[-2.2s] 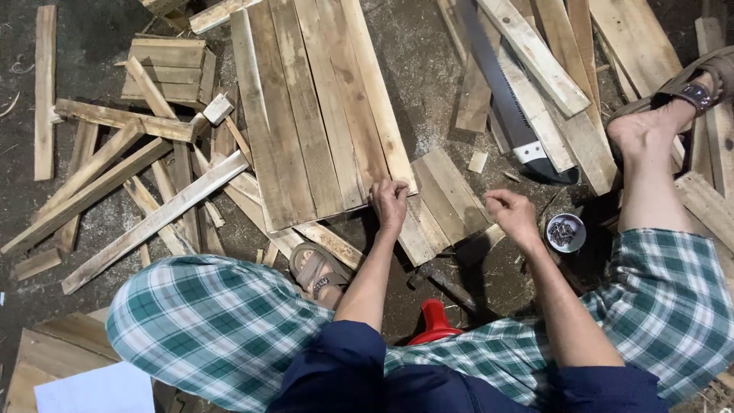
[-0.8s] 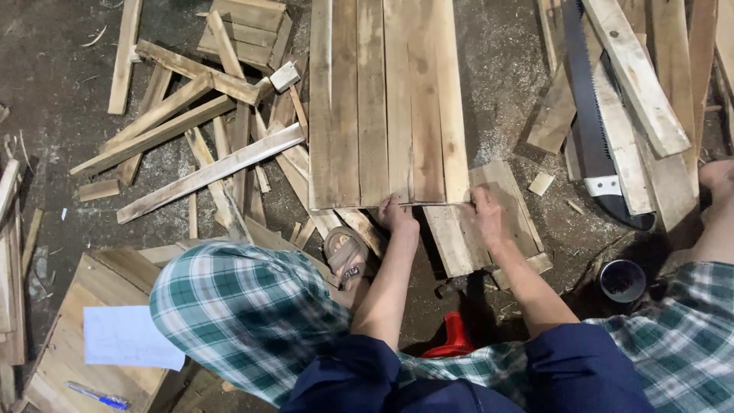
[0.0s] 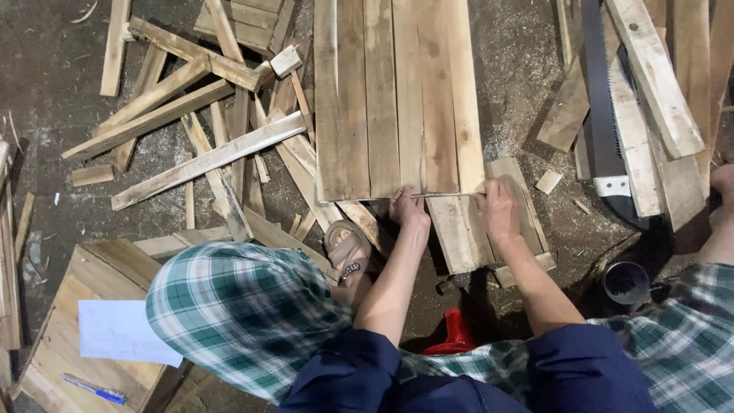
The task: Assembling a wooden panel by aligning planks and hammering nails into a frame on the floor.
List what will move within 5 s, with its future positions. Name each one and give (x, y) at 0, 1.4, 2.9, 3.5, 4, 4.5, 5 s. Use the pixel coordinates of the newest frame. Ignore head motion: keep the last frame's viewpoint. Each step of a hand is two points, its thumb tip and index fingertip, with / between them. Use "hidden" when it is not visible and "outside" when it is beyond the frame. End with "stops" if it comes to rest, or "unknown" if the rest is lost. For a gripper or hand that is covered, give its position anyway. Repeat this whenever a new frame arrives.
claw hammer with wooden handle: (473, 282) (484, 302) (559, 238) (557, 233) (561, 230) (567, 218) (565, 217)
left hand: (407, 186)/(399, 190) (430, 196)/(430, 192) (407, 182)/(404, 183) (406, 182)/(403, 181) (405, 181)/(402, 183) (385, 201)/(385, 198) (380, 208)/(388, 198)
right hand: (473, 198)/(483, 189) (467, 316)/(468, 310) (486, 230)/(490, 219) (483, 232)/(487, 223) (487, 233)/(489, 223) (491, 232)/(495, 222) (482, 230)/(482, 221)

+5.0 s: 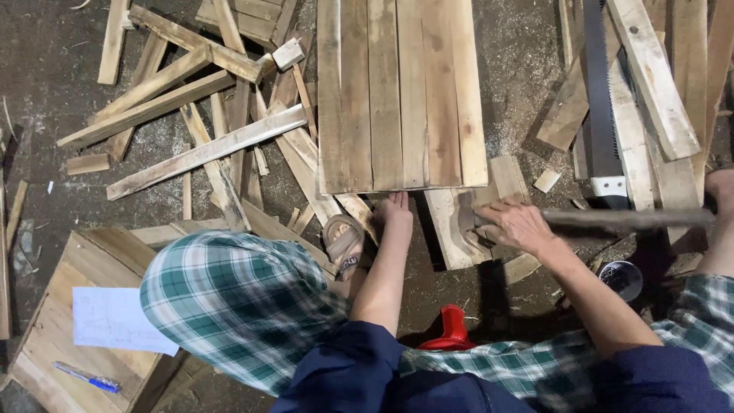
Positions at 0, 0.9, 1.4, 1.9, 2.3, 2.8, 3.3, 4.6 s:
large wooden plank panel: (399, 80) (399, 81) (404, 72) (397, 86) (398, 87) (397, 91) (392, 71) (387, 68)
claw hammer with wooden handle: (564, 218) (546, 222) (560, 227) (555, 249) (552, 256) (550, 252) (583, 229) (559, 233)
left hand: (379, 206)/(388, 197) (388, 202)/(393, 196) (401, 190)/(405, 181) (396, 181)/(403, 174) (398, 180)/(401, 170) (390, 174)/(396, 164) (388, 174)/(393, 165) (379, 177)/(387, 174)
right hand: (482, 230)/(482, 221) (464, 226)/(459, 211) (479, 239)/(475, 219) (477, 240)/(479, 216) (507, 243)/(488, 224) (492, 240)/(481, 224) (492, 248)/(484, 228) (494, 245)/(490, 233)

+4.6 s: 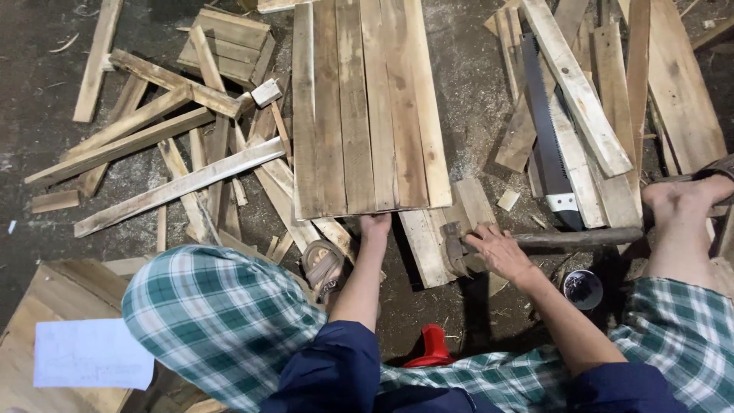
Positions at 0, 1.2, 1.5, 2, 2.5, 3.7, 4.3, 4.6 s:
claw hammer with wooden handle: (534, 241) (533, 194) (491, 202) (459, 194) (475, 183) (464, 188) stops
left hand: (364, 201)/(371, 197) (442, 193)/(440, 192) (442, 195)/(440, 194) (440, 193)/(434, 199) (440, 195)/(432, 200) (438, 197)/(436, 197) (440, 195)/(433, 202) (441, 195)/(431, 201)
right hand: (477, 257)/(473, 246) (519, 199)/(509, 208) (486, 208)/(493, 199) (451, 198)/(452, 185) (462, 193)/(462, 180) (455, 201)/(456, 192) stops

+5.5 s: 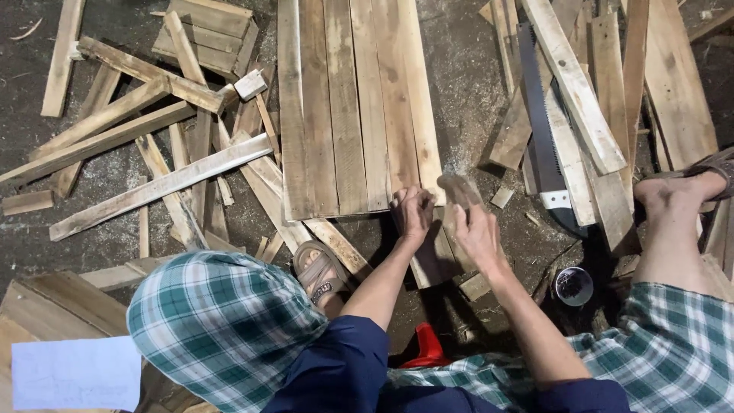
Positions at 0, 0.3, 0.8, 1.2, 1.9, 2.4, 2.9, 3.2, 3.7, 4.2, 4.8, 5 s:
claw hammer with wooden handle: (463, 195) (464, 197) (456, 208) (477, 200) (462, 200) (464, 191) (472, 197) (464, 200) (464, 198) (475, 181) (460, 204) (462, 198)
left hand: (433, 203)/(430, 203) (435, 197)/(431, 201) (439, 201)/(434, 198) (432, 202)/(436, 195) (420, 200)/(430, 184) (425, 201)/(432, 186) (434, 199)/(434, 197) (437, 197)/(433, 196) (427, 201)/(428, 181) (429, 203)/(434, 193) (429, 201)/(433, 186) (427, 200)/(433, 182)
right hand: (447, 206)/(451, 188) (450, 210)/(453, 201) (448, 214)/(457, 212) (469, 211)/(474, 202) (453, 216)/(452, 197) (452, 204)/(458, 211) (463, 215)/(465, 196) (456, 217)/(458, 202) (454, 213)/(452, 205) (466, 200)/(470, 178) (451, 220)/(451, 204) (450, 215)/(450, 200)

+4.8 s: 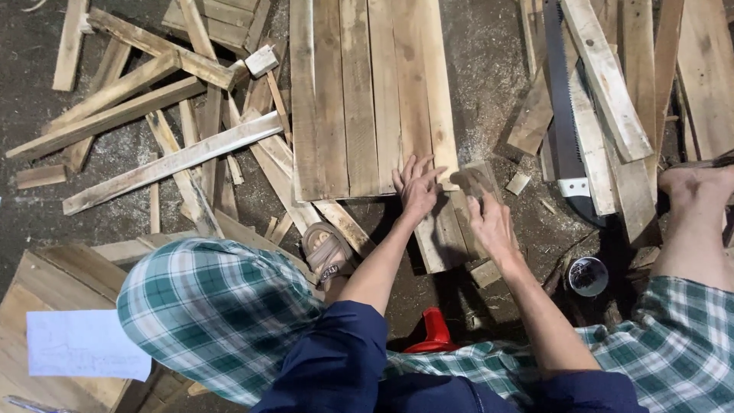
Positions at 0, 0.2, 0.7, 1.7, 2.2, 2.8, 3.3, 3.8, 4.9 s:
claw hammer with wooden handle: (475, 188) (477, 182) (489, 171) (471, 188) (472, 175) (475, 179) (462, 182) (470, 182) (479, 168)
right hand: (465, 204)/(465, 189) (464, 199)/(464, 184) (477, 182)/(480, 160) (461, 198)/(464, 186) (458, 187)/(463, 179) (465, 197)/(465, 175) (451, 189)/(456, 178) (467, 193)/(465, 172) (460, 188)/(465, 182)

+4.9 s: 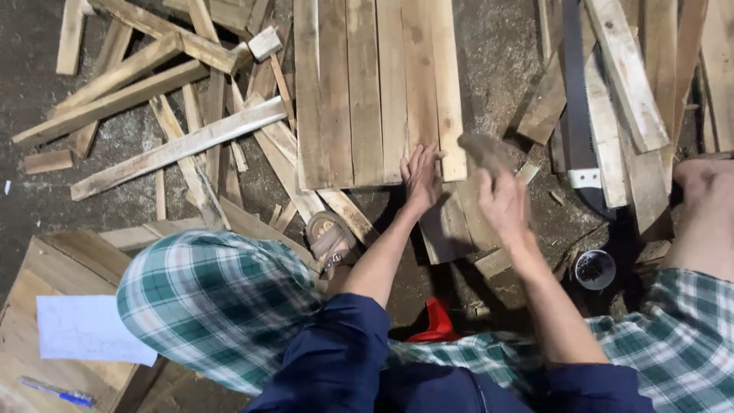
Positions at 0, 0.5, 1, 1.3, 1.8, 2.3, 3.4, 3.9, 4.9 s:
large wooden plank panel: (377, 76) (374, 70) (378, 64) (381, 60) (381, 61) (380, 58) (383, 27) (428, 33) (434, 18)
claw hammer with wooden handle: (489, 157) (471, 180) (540, 217) (537, 227) (537, 243) (516, 285) hidden hidden hidden
left hand: (438, 181)/(442, 157) (439, 179)/(445, 155) (446, 192)/(456, 171) (410, 199)/(399, 181) (360, 167)/(365, 171) (360, 161)/(366, 167) (344, 133)/(358, 134) (426, 132)/(422, 129) (328, 109)/(324, 107)
right hand: (468, 178)/(473, 172) (457, 189)/(463, 182) (531, 208)/(546, 205) (534, 216)/(551, 213) (567, 215)/(568, 203) (517, 181)/(513, 180) (519, 94)/(492, 95) (489, 128)/(497, 99) (514, 113)/(515, 77)

